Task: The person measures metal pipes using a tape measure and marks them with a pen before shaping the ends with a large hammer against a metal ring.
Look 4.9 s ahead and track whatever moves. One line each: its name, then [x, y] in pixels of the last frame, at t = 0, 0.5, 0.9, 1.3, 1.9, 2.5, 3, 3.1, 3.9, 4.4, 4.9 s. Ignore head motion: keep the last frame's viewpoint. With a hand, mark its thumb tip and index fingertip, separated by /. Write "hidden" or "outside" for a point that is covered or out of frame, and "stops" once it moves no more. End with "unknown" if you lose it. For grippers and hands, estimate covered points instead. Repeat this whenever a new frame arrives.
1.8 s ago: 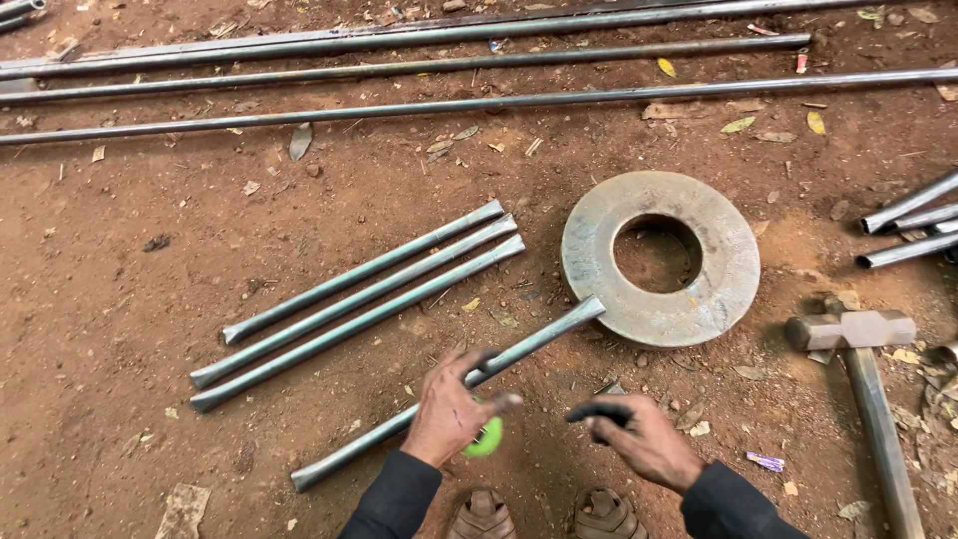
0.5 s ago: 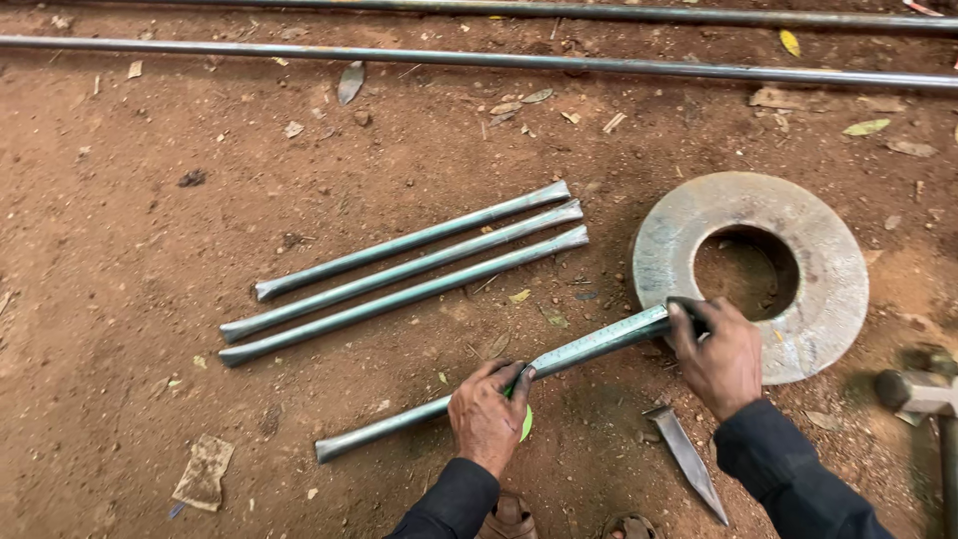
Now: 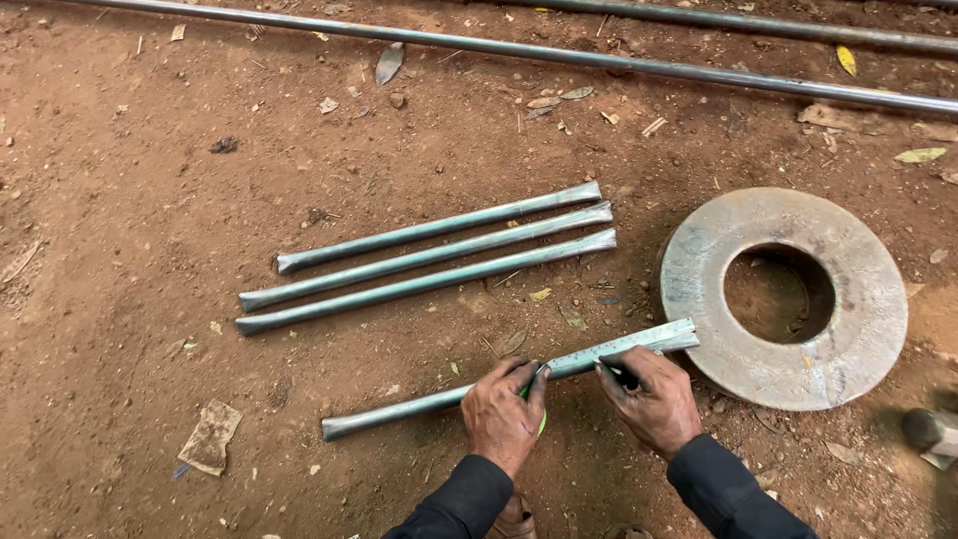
metal pipe with flattened ends: [512, 383] [510, 383] [510, 378] [509, 380] [506, 388] [505, 393] [498, 391] [499, 393] [505, 378] [495, 372] [508, 384]
green tape measure: [530, 415] [529, 412] [528, 401] [529, 418] [507, 434] [510, 407] hidden hidden hidden [484, 402] [502, 415]
black marker pen: [618, 373] [615, 374] [633, 403] [661, 422] [615, 337] [606, 339] [607, 347] [609, 351] [625, 382] [644, 463] [638, 438]
left hand: [539, 375]/[533, 371] [540, 378]/[532, 370] [540, 376]/[531, 364] [543, 375]/[539, 367] [534, 399]/[509, 363] [522, 400]/[504, 377] [516, 401]/[499, 374] [517, 400]/[500, 376] [516, 389]/[508, 365] [520, 374]/[514, 352] [550, 397]/[533, 346]
right hand: [603, 374]/[605, 366] [602, 378]/[601, 365] [622, 405]/[625, 409] [648, 430]/[640, 415] [608, 353]/[606, 349] [598, 357]/[597, 351] [602, 369]/[599, 363] [604, 372]/[602, 365] [621, 396]/[615, 387] [638, 475]/[631, 466] [629, 450]/[611, 437]

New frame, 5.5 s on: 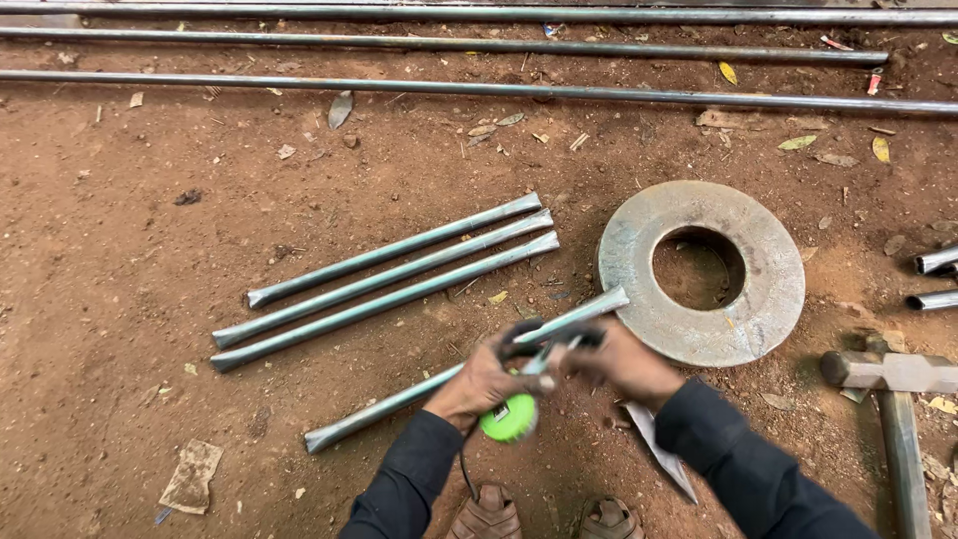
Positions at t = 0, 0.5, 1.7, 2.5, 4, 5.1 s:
metal pipe with flattened ends: [469, 370] [475, 357] [461, 369] [462, 365] [457, 366] [451, 359]
green tape measure: [507, 415] [472, 394] [473, 391] [469, 377] hidden [438, 384]
black marker pen: [581, 338] [636, 281] [553, 340] [574, 386] [542, 312] [542, 306]
left hand: [547, 389]/[538, 324] [489, 349]/[475, 349] [479, 359]/[470, 364] [479, 359]/[473, 359] [477, 371]/[460, 352] [472, 354]/[464, 352]
right hand: [567, 358]/[557, 345] [616, 286]/[624, 287] [542, 343]/[541, 332] [568, 390]/[558, 379] [542, 330]/[538, 327] [538, 323]/[533, 314]

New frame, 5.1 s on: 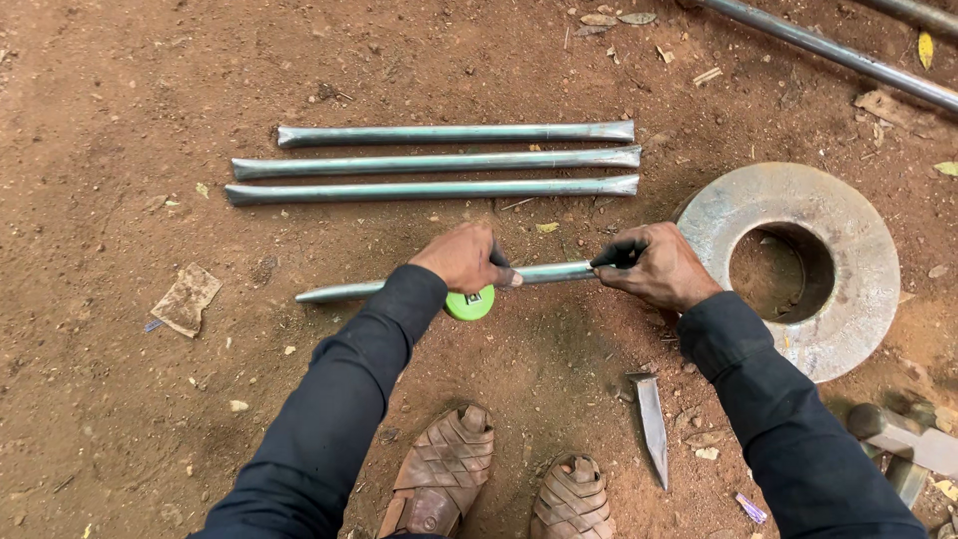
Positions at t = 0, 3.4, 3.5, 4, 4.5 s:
metal pipe with flattened ends: [491, 279] [534, 267] [520, 266] [522, 267] [493, 183]
left hand: [516, 282]/[506, 275] [512, 280]/[505, 257] [512, 280]/[505, 257] [549, 288]/[539, 257] [493, 198]/[488, 187]
right hand: [602, 276]/[599, 264] [933, 502]/[938, 518] [940, 505]/[946, 520] [868, 503]/[878, 527] [813, 494]/[834, 524]

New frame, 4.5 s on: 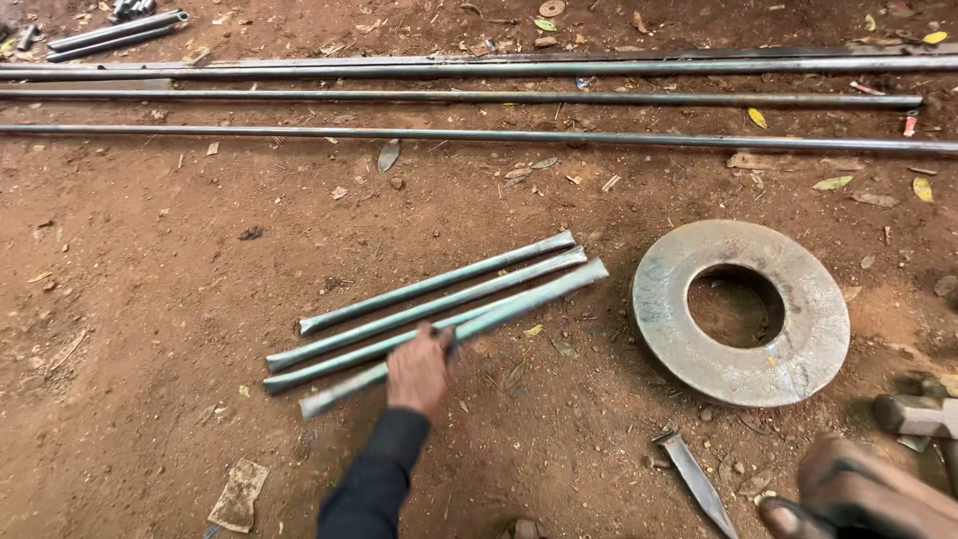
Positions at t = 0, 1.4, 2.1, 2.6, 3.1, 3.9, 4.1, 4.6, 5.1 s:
metal pipe with flattened ends: [427, 329] [470, 383] [491, 424] [481, 428] [481, 428] [470, 423] [472, 425] stops
green tape measure: hidden [483, 417] [518, 443] [552, 501] [514, 459] [509, 440] stops
black marker pen: hidden [778, 514] [760, 509] [601, 446] [671, 334] [630, 356] [583, 388] [590, 388] [591, 389]
left hand: [454, 347]/[449, 340] [514, 375]/[505, 363] [548, 410]/[539, 397] [598, 464]/[586, 389] [544, 427]/[535, 417] [512, 406]/[506, 402] stops
right hand: [780, 494]/[812, 516] [729, 495]/outside [697, 498]/[724, 520] [581, 466]/[568, 456] [650, 348]/[646, 345] [607, 360]/[614, 350] [578, 394]/[575, 382] [582, 395]/[579, 386] [584, 394]/[584, 390]

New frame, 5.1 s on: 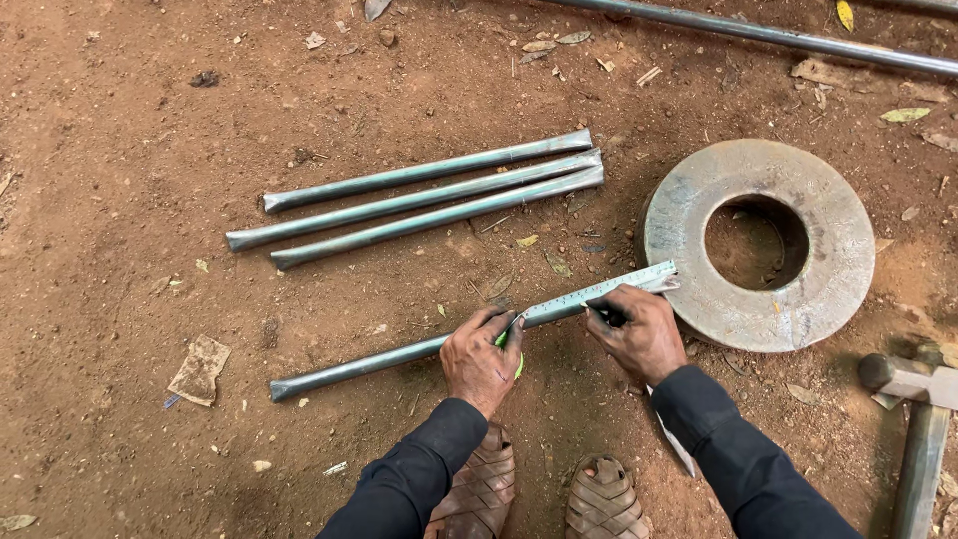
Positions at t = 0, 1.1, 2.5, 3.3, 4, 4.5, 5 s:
green tape measure: [509, 355] [494, 359] [491, 339] [480, 356] [478, 350] [530, 422] [495, 343]
black marker pen: [602, 311] [592, 278] [595, 307] [587, 426] [604, 415] [596, 378] [699, 257]
left hand: [517, 325]/[511, 316] [521, 332]/[493, 306] [514, 328]/[491, 319] [523, 326]/[506, 315] [519, 329]/[511, 305] [580, 419]/[598, 316] [522, 303]/[509, 300]
right hand: [592, 316]/[593, 312] [589, 293]/[588, 290] [596, 316]/[595, 312] [587, 427]/[592, 421] [595, 423]/[594, 415] [568, 400]/[560, 379] [674, 262]/[680, 261]

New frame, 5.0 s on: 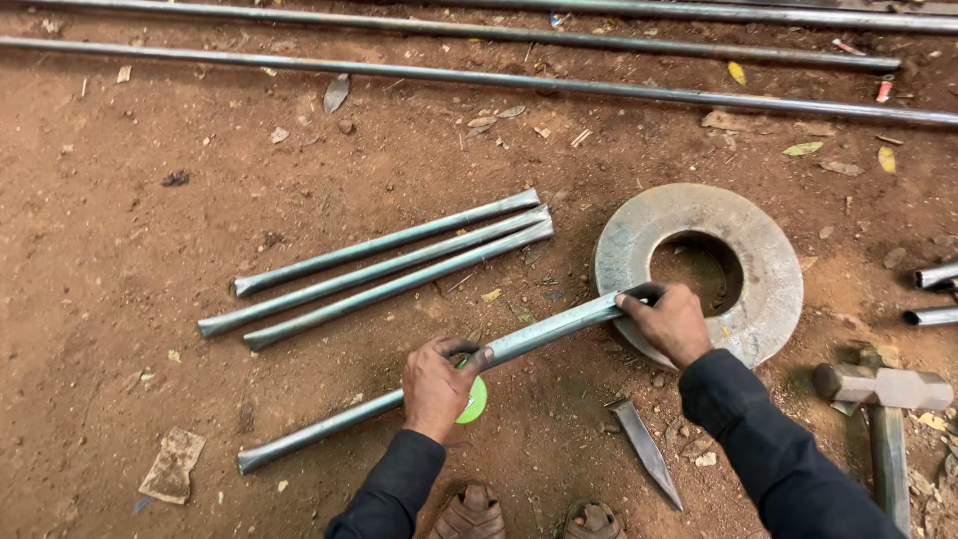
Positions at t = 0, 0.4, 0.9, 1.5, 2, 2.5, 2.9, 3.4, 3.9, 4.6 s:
green tape measure: [465, 398] [476, 403] [474, 402] [473, 400] [474, 396] [461, 421] hidden hidden hidden [444, 406]
black marker pen: [642, 293] [627, 297] [551, 346] [548, 343] [577, 399] [544, 324] [537, 313] [538, 316] [547, 325] [539, 318]
left hand: [487, 356]/[475, 355] [485, 362]/[475, 362] [476, 363]/[471, 365] [476, 364]/[471, 363] [478, 362]/[472, 359] [485, 388]/[457, 363] [477, 379]/[456, 364] [476, 375]/[456, 362] [475, 373]/[457, 362] [474, 365]/[456, 363]
right hand: [621, 301]/[627, 299] [616, 295]/[622, 287] [542, 353]/[541, 342] [540, 351]/[544, 347] [575, 407]/[567, 401] [542, 341]/[541, 337] [536, 330]/[539, 326] [539, 335]/[540, 332] [546, 346]/[543, 339] [536, 333]/[533, 326]

